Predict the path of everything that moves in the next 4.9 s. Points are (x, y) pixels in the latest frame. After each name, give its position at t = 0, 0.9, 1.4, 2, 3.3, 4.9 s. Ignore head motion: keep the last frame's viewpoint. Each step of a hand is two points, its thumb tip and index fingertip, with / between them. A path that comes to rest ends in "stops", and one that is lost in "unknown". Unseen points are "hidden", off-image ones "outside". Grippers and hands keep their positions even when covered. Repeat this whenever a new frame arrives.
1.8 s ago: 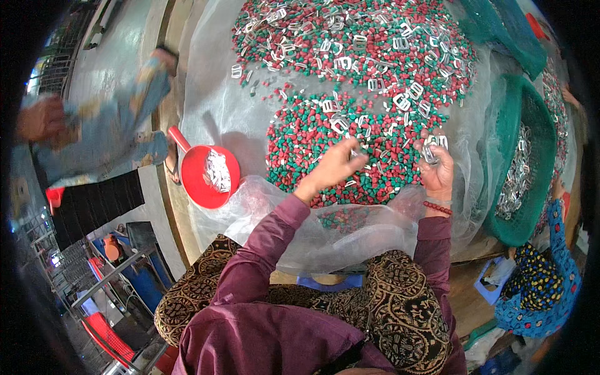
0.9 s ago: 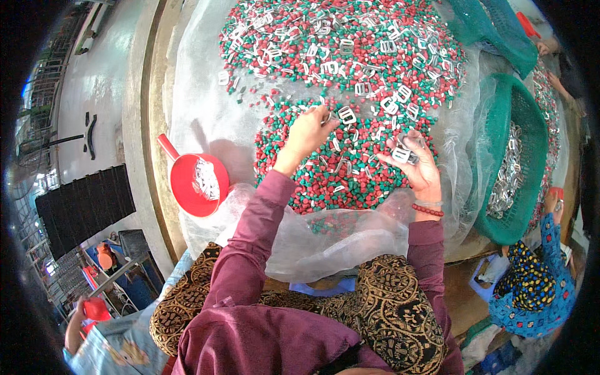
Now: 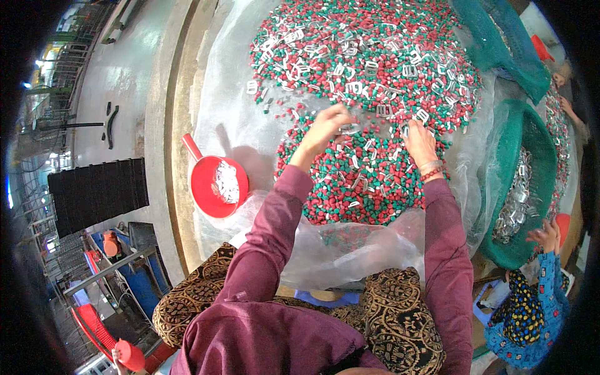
bunch of silver metal buckles: (409, 132) (392, 184) (437, 191) hidden hidden hidden
silver metal buckle: (349, 128) (375, 144) hidden hidden hidden hidden
small bunch of silver metal buckles: hidden hidden hidden hidden (416, 166) (497, 204)
left hand: (350, 119)/(350, 120) (378, 156)/(384, 143) (454, 170)/(453, 158) (373, 106)/(379, 96) (372, 129)/(366, 124) (371, 150)/(375, 127)
right hand: (405, 133)/(411, 127) (424, 164)/(391, 153) (456, 180)/(445, 172) (530, 182)/(537, 171) (424, 154)/(419, 154) (501, 201)/(501, 191)

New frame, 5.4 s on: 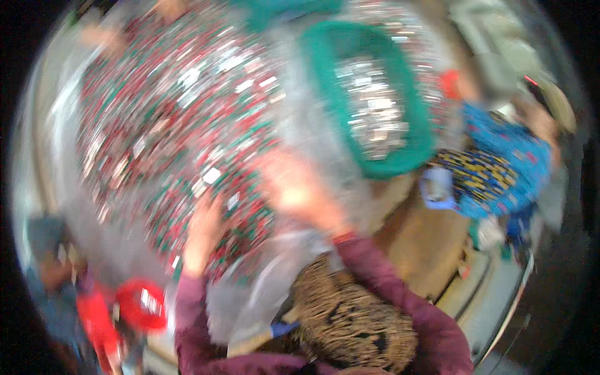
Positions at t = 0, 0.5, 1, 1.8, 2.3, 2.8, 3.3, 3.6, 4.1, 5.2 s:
handful of small silver metal pins: hidden hidden (177, 205) (191, 230) (185, 233) (177, 236) (174, 226) (173, 221) hidden (167, 233)
left hand: (231, 218)/(221, 195) (219, 218)/(216, 208) (176, 201)/(177, 194) (189, 222)/(192, 224) (202, 201)/(193, 196) (164, 228)/(174, 222) (216, 198)/(209, 198) (164, 208)/(174, 208) (203, 197)/(196, 196) (159, 228)/(165, 225)
right hand: (306, 168)/(304, 148) (242, 218)/(235, 209) (256, 186)/(252, 183) (249, 198)/(252, 187) (237, 189)/(237, 179) (265, 191)/(265, 198) (251, 208)/(249, 199) (269, 190)/(266, 191) (246, 175)/(258, 170) (258, 159)/(254, 148)

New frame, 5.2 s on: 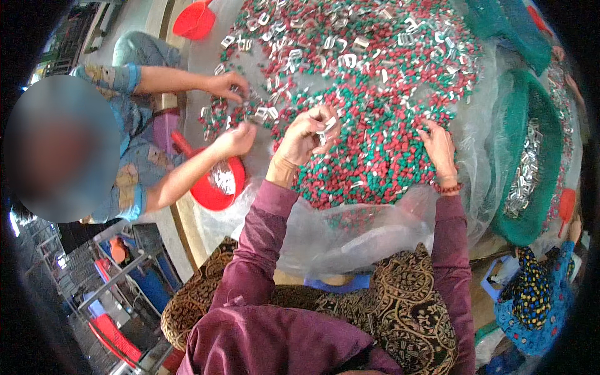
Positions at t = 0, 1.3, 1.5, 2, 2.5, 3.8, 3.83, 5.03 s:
handful of small silver metal pins: (325, 130) hidden hidden (334, 145) hidden hidden hidden hidden
handful of small silver metal pins: hidden (442, 184) (438, 180) (435, 177) (433, 173) hidden hidden hidden
left hand: (322, 121)/(327, 122) (366, 131)/(355, 131) (366, 130)/(357, 129) (335, 130)/(350, 134) (376, 109)/(373, 109) (341, 114)/(334, 113) (342, 115)/(335, 115) (356, 110)/(360, 109)
right hand: (424, 129)/(426, 118) (453, 177)/(438, 194) (444, 160)/(432, 179) (389, 144)/(395, 145) (435, 149)/(431, 160) (377, 144)/(377, 142) (378, 146)/(379, 144) (381, 128)/(380, 121)

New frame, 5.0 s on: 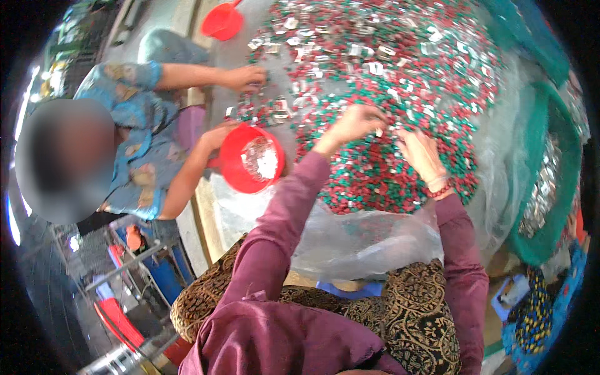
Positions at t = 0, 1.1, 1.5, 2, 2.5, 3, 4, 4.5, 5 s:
handful of small silver metal pins: hidden hidden hidden hidden hidden (327, 140) (366, 160) (381, 168) (393, 175)
handful of small silver metal pins: hidden (450, 176) hidden hidden hidden hidden (463, 187) (457, 182) (452, 177)
left hand: (382, 123)/(386, 122) (379, 103)/(375, 103) (374, 115)/(367, 113) (336, 139)/(340, 140) (360, 155)/(355, 161) (337, 122)/(344, 129) (369, 148)/(382, 154) (415, 167)/(415, 159) (397, 162)/(406, 161)
right hand: (405, 142)/(404, 135) (453, 166)/(446, 174) (416, 149)/(410, 151) (382, 163)/(377, 152) (410, 154)/(408, 140) (396, 166)/(399, 161) (463, 168)/(459, 170) (448, 153)/(447, 152) (464, 155)/(446, 155)

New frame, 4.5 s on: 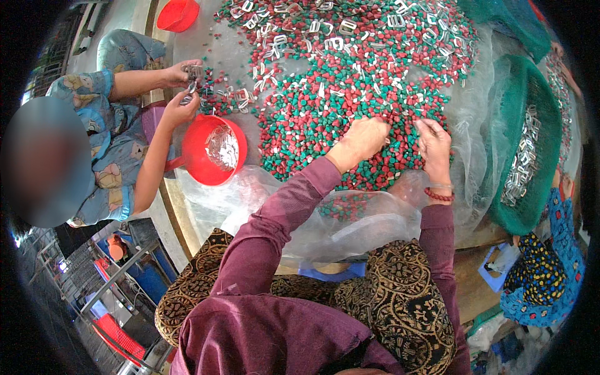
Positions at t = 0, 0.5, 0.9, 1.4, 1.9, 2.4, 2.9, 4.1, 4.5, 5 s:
handful of small silver metal pins: (345, 145) (360, 151) (353, 149) (222, 145) hidden hidden hidden hidden hidden hidden
handful of small silver metal pins: (431, 153) (425, 148) (354, 151) hidden hidden hidden hidden hidden hidden hidden
left hand: (384, 140)/(384, 133) (362, 137)/(373, 135) (351, 119)/(370, 125) (211, 139)/(216, 133) (334, 95)/(329, 75) (368, 141)/(365, 131) (353, 148)/(356, 138) (349, 146)/(351, 135) (323, 141)/(317, 128) (326, 130)/(326, 121)
right hand: (419, 124)/(418, 122) (436, 124)/(416, 125) (360, 152)/(351, 143) (395, 131)/(388, 121) (379, 95)/(380, 68) (378, 135)/(378, 126) (380, 143)/(378, 127) (391, 144)/(392, 126) (389, 103)/(385, 95) (392, 128)/(390, 114)

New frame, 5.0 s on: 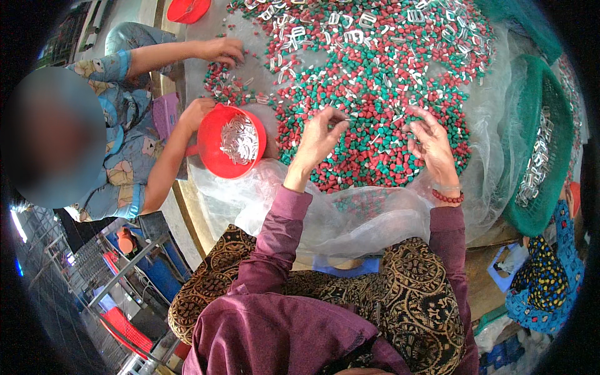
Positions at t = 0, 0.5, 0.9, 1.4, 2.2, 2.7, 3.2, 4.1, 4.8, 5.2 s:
few small silver metal pins: hidden hidden hidden (305, 124) (326, 122) (272, 130) (229, 139) hidden hidden hidden
left hand: (346, 124)/(345, 115) (378, 138)/(370, 131) (379, 147)/(381, 141) (302, 106)/(319, 113) (334, 111)/(335, 116) (364, 113)/(387, 121) (223, 131)/(221, 129) (364, 120)/(368, 116) (357, 126)/(358, 121) (320, 88)/(325, 87)
right hand: (412, 124)/(409, 110) (422, 116)/(415, 105) (406, 110)/(405, 94) (429, 131)/(427, 129) (414, 138)/(412, 115) (385, 160)/(378, 137) (429, 133)/(423, 114) (425, 131)/(428, 110) (404, 131)/(399, 112) (405, 125)/(400, 112)

